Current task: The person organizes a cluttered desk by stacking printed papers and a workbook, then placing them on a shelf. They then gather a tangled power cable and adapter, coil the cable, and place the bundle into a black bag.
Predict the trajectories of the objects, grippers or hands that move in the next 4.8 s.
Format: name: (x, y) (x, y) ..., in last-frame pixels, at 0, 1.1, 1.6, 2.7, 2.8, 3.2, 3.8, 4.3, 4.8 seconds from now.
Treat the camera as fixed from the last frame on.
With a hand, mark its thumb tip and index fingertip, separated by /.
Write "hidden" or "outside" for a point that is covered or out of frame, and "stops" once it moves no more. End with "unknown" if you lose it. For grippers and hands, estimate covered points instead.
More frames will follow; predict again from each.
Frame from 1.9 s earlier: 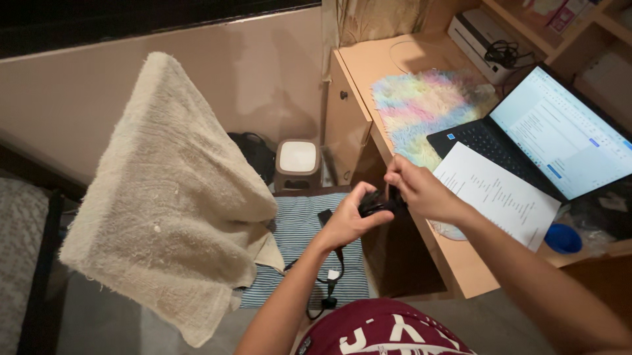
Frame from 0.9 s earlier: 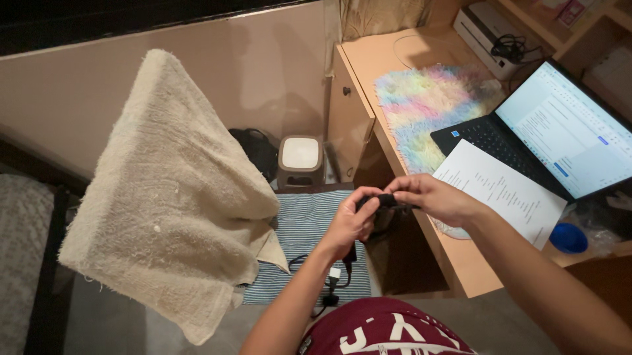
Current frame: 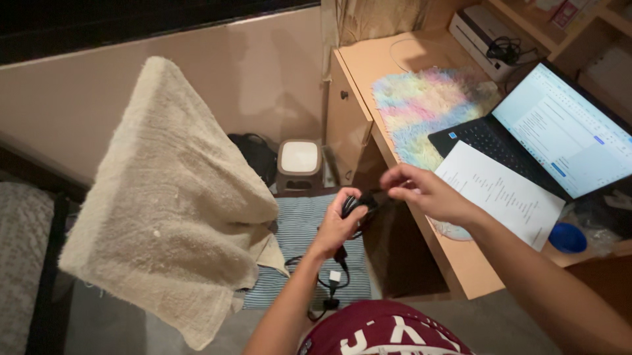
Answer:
black power cable with adapter and white plug: (357, 206) (365, 199) (363, 200) (362, 201) (363, 204) (371, 206) (360, 200) (343, 204) (340, 199)
left hand: (367, 209)/(362, 199) (369, 203)/(371, 193) (367, 202)/(369, 203) (368, 207)/(368, 200) (370, 212)/(371, 205) (373, 210)/(373, 206) (361, 203)/(360, 197) (349, 204)/(346, 195) (348, 199)/(340, 197)
right hand: (392, 193)/(386, 189) (380, 202)/(380, 192) (378, 200)/(377, 189) (375, 205)/(377, 197) (377, 201)/(378, 201) (378, 217)/(379, 204) (374, 199)/(377, 199) (420, 165)/(417, 174) (425, 211)/(421, 220)

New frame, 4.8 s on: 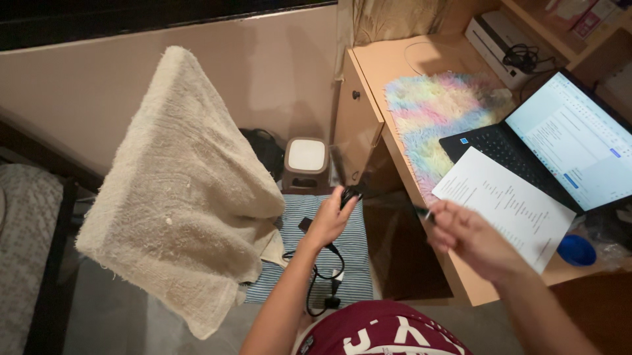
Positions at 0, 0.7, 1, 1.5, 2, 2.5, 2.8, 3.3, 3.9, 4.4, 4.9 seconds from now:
black power cable with adapter and white plug: (349, 199) (371, 202) (373, 203) (390, 220) (397, 219) (392, 228) (399, 230) (395, 233) (376, 210) (371, 201) (381, 209)
left hand: (356, 199)/(348, 197) (385, 202)/(378, 207) (378, 207)/(376, 204) (395, 228)/(399, 216) (402, 223)/(393, 216) (396, 237)/(392, 223) (395, 232)/(392, 235) (391, 229)/(382, 239) (368, 186)/(366, 203) (380, 194)/(376, 197) (388, 208)/(385, 209)
right hand: (435, 214)/(430, 223) (382, 211)/(376, 207) (400, 207)/(392, 203) (404, 219)/(391, 209) (408, 217)/(390, 215) (408, 211)/(393, 218) (399, 201)/(399, 202) (408, 201)/(414, 198) (391, 217)/(394, 213) (381, 222)/(378, 205) (403, 199)/(391, 194)

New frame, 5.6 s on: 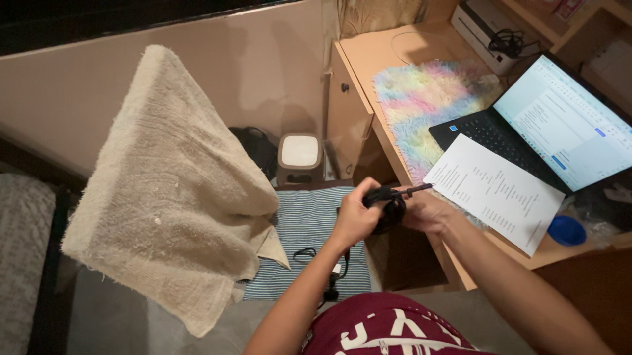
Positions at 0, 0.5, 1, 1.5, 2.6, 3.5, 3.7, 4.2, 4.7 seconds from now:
black power cable with adapter and white plug: (383, 206) (381, 212) (386, 215) (373, 208) (373, 185) (410, 184) (381, 197) (334, 207) (337, 202)
left hand: (384, 201)/(381, 197) (392, 220)/(380, 211) (384, 210)/(379, 209) (372, 182)/(368, 196) (352, 142)/(363, 142) (335, 150)/(336, 168) (364, 125)/(362, 147) (375, 84)/(399, 71) (397, 123)/(399, 134)
right hand: (395, 207)/(383, 196) (386, 196)/(385, 198) (394, 189)/(392, 183) (385, 200)/(385, 186) (401, 149)/(399, 132) (502, 147)/(505, 137) (432, 190)/(435, 181) (375, 226)/(374, 223) (379, 167)/(363, 175)

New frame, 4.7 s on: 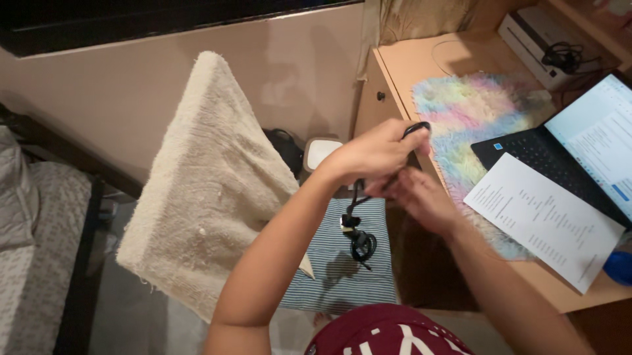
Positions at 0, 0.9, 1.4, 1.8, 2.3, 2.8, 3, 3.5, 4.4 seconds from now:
black power cable with adapter and white plug: (357, 209) (390, 178) (376, 184) (373, 183) (345, 195) (365, 201) (383, 207) (345, 198) (386, 208)
left hand: (425, 132)/(427, 144) (332, 144)/(320, 139) (367, 227)/(370, 239) (371, 207)/(375, 224) (341, 155)/(349, 170) (360, 163)/(389, 176) (380, 159)/(421, 154) (340, 130)/(355, 106) (387, 174)/(424, 172)
right hand: (402, 176)/(385, 183) (429, 128)/(423, 152) (387, 116)/(377, 108) (438, 102)/(435, 97) (372, 207)/(368, 194) (406, 128)/(402, 123) (397, 138)/(388, 138) (386, 194)/(381, 182) (405, 133)/(407, 145)

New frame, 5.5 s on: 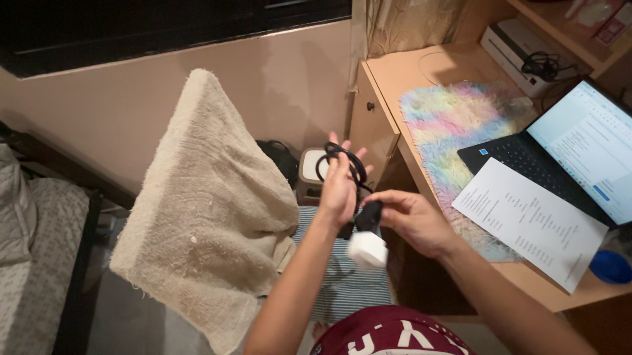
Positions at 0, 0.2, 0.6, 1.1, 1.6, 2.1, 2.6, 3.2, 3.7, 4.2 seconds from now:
black power cable with adapter and white plug: (355, 197) (352, 201) (368, 191) (388, 185) (401, 182) (440, 169) (461, 159) (448, 160) stops
left hand: (339, 153)/(332, 135) (346, 162)/(342, 144) (335, 163)/(375, 147) (378, 160)/(403, 136) (378, 152)/(414, 159) (419, 155)/(425, 157) (446, 117)/(457, 132) (453, 143)/(447, 146) (440, 152)/(435, 144) (448, 164)/(442, 150)
right hand: (378, 214)/(367, 203) (364, 216)/(365, 202) (380, 199)/(391, 195) (395, 195)/(401, 184) (405, 192)/(419, 173) (458, 160)/(445, 146) (467, 162)/(473, 151) (451, 174)/(467, 151) (441, 173)/(445, 146) (439, 176)/(447, 147)

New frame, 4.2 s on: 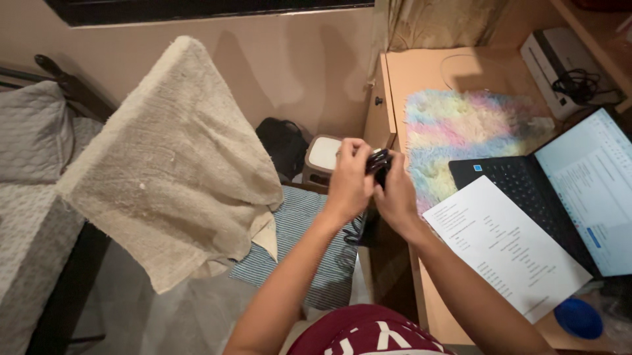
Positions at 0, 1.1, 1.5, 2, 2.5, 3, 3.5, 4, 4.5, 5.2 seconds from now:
black power cable with adapter and white plug: (377, 168) (136, 269) outside outside (45, 191) (127, 149) (205, 128) (235, 107) (245, 115) (200, 121)
black bag: (282, 146) (282, 146) (282, 146) (282, 146) (282, 146) (282, 146) (282, 146) (252, 154) (258, 167) (192, 175)
left hand: (372, 170)/(369, 154) (95, 271)/(93, 249) outside outside outside (122, 136)/(126, 136) (195, 122)/(195, 116) (245, 123)/(246, 116) (259, 141)/(259, 137) (190, 150)/(194, 144)
right hand: (376, 182)/(390, 153) (149, 209)/(149, 219) outside outside (83, 224)/(85, 212) (137, 152)/(137, 148) (206, 136)/(210, 133) (229, 112)/(235, 108) (241, 117)/(245, 115) (198, 127)/(202, 124)

